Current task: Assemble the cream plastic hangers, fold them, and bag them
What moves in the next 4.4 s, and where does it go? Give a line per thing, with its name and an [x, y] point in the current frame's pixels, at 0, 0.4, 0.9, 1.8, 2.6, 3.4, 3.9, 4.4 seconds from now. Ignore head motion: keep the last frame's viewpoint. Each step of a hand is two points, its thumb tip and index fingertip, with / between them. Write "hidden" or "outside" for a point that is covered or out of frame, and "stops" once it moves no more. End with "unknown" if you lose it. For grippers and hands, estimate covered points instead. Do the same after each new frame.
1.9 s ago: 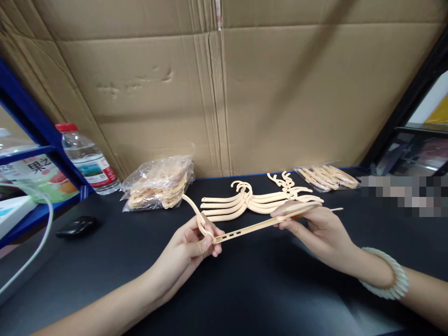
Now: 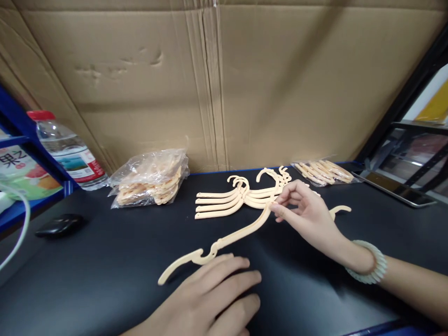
cream plastic hanger: [271, 203] [261, 217] [257, 220] [251, 214] [249, 212] stops
left hand: [253, 335]/[278, 311] [242, 314]/[255, 259] [239, 301]/[248, 252] [231, 283]/[240, 247] [230, 278]/[241, 249] [231, 271]/[240, 247] [228, 273]/[238, 243] [233, 272]/[241, 247]
right hand: [271, 205]/[281, 201] [266, 217]/[267, 221] [262, 223]/[262, 225] [264, 220]/[261, 220] [267, 213]/[259, 211] unknown

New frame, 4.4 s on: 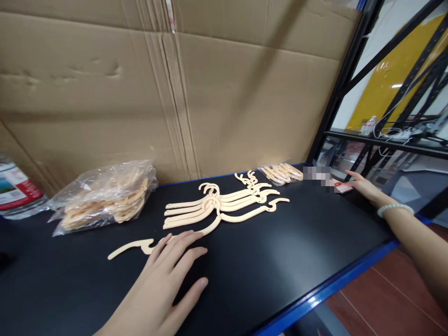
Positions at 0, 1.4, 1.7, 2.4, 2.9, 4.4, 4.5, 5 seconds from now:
cream plastic hanger: [214, 206] [214, 206] [214, 206] [216, 206] [216, 206] [243, 198] stops
cream hanger end piece: hidden [249, 158] [198, 234] [170, 229] [168, 227] [144, 220] [146, 219] [156, 216]
left hand: [202, 278]/[210, 253] [203, 264]/[209, 243] [205, 240]/[202, 234] [191, 233]/[186, 243] [192, 236]/[191, 242] [168, 228]/[168, 234] [170, 228]/[169, 235] [174, 231]/[175, 234]

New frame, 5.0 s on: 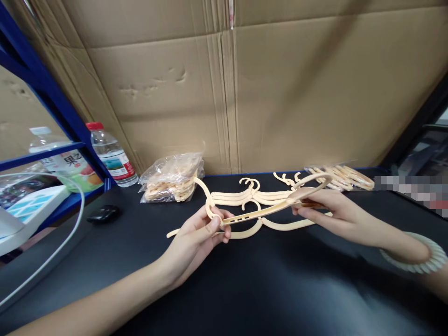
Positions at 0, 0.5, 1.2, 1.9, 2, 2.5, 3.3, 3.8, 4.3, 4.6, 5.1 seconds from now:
cream plastic hanger: [291, 201] [288, 200] [281, 205] [283, 185] [286, 181] [267, 214] [261, 213] stops
cream hanger end piece: [209, 200] [211, 201] [206, 207] [195, 211] [195, 199] [192, 247] [195, 229] [200, 220] stops
left hand: [223, 216]/[224, 219] [228, 223]/[225, 226] [229, 224]/[219, 226] [220, 215]/[218, 212] [224, 220]/[227, 217] outside/[298, 297] [246, 291]/[260, 249] [246, 276]/[257, 243] [244, 267]/[257, 245] [243, 263]/[257, 246] [240, 258]/[257, 249]
right hand: [299, 211]/[290, 210] [296, 208]/[292, 214] [292, 216]/[283, 216] [290, 205]/[281, 192] [292, 202]/[283, 188] [284, 227]/[271, 226] [283, 225]/[272, 214] [285, 220]/[278, 218] [298, 197]/[291, 196] [313, 181]/[303, 182] [318, 185]/[300, 185]

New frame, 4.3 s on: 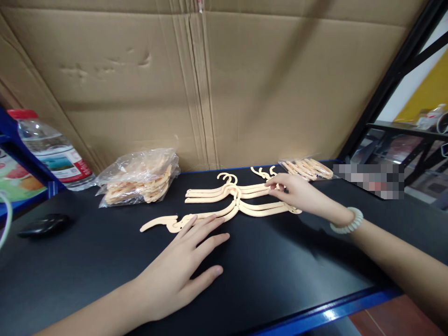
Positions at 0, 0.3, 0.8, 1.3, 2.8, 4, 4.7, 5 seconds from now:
cream plastic hanger: [231, 191] [231, 191] [231, 191] [231, 191] [231, 191] [232, 192] [233, 173] [234, 173]
cream hanger end piece: hidden hidden hidden [275, 173] [282, 158] [186, 216] [186, 216] [189, 224]
left hand: [218, 264]/[232, 240] [217, 260]/[231, 241] [214, 255]/[232, 244] [213, 255]/[232, 245] [215, 261]/[235, 245] [212, 223]/[202, 230] [211, 227]/[210, 228] [213, 229]/[211, 231]
right hand: [271, 190]/[265, 189] [284, 175]/[276, 176] [289, 178]/[274, 179] [285, 179]/[270, 179] [282, 162]/[274, 156] [256, 196]/[255, 197] [258, 179]/[258, 182] [260, 180]/[259, 181]

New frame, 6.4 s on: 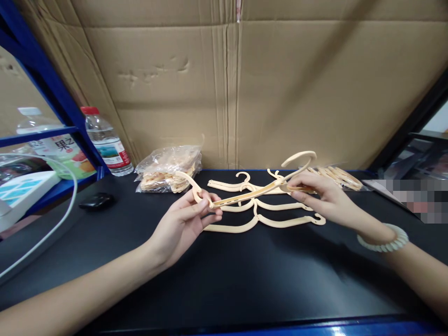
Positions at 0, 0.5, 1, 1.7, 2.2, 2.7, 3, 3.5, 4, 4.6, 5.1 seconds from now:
cream plastic hanger: [257, 217] [257, 217] [257, 217] [257, 217] [257, 217] [257, 209] [258, 203] [259, 198] stops
cream plastic hanger: [281, 181] [275, 189] [264, 188] [272, 164] [257, 219] [260, 213] [260, 208] stops
cream hanger end piece: [195, 213] [195, 213] [195, 213] [195, 213] [195, 213] [191, 217] [194, 208] [197, 203] stops
cream hanger end piece: [194, 186] [195, 190] [189, 188] [192, 177] [178, 257] [188, 221] [193, 212] [197, 207] [194, 210] stops
left hand: [214, 202]/[209, 203] [214, 207]/[205, 206] [209, 207]/[199, 202] [229, 232]/[229, 231] [240, 287]/[255, 275] [239, 277]/[251, 254] [239, 272]/[250, 246] [237, 263]/[249, 232] [237, 274]/[256, 247] [237, 271]/[257, 248] [235, 276]/[256, 249]
right hand: [292, 192]/[288, 193] [289, 195]/[282, 194] [285, 198]/[278, 198] [287, 189]/[284, 190] [287, 228]/[288, 230] [287, 226]/[292, 228] [285, 217]/[291, 218] [287, 208]/[287, 206] [303, 187]/[304, 189] [293, 178]/[290, 179] [279, 177]/[279, 178]

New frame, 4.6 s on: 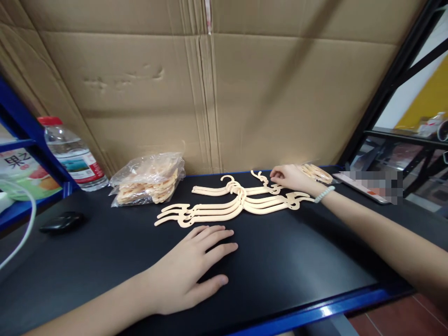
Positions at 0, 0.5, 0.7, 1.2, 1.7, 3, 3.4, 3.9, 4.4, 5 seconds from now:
cream plastic hanger: [232, 187] [232, 187] [232, 187] [232, 187] [232, 187] [263, 181] [265, 187] [264, 194] [262, 194] [257, 199]
cream hanger end piece: [263, 178] [258, 176] [260, 170] [211, 219] [194, 218] [173, 201] [169, 197] [178, 198] [177, 196] [179, 203]
left hand: [223, 277]/[241, 250] [221, 282]/[241, 251] [221, 283]/[239, 251] [219, 227]/[220, 226] [212, 219]/[210, 231] [200, 210]/[199, 211] [193, 205]/[190, 209] [200, 214]/[197, 216] [195, 211]/[194, 214] [199, 217]/[195, 220]
right hand: [274, 178]/[272, 179] [261, 179]/[262, 179] [263, 171]/[263, 173] [220, 217]/[222, 216] [250, 189]/[249, 190] [269, 193]/[265, 190] [270, 197]/[266, 197] [271, 199]/[266, 198] [271, 198]/[267, 199] [269, 203]/[264, 202]

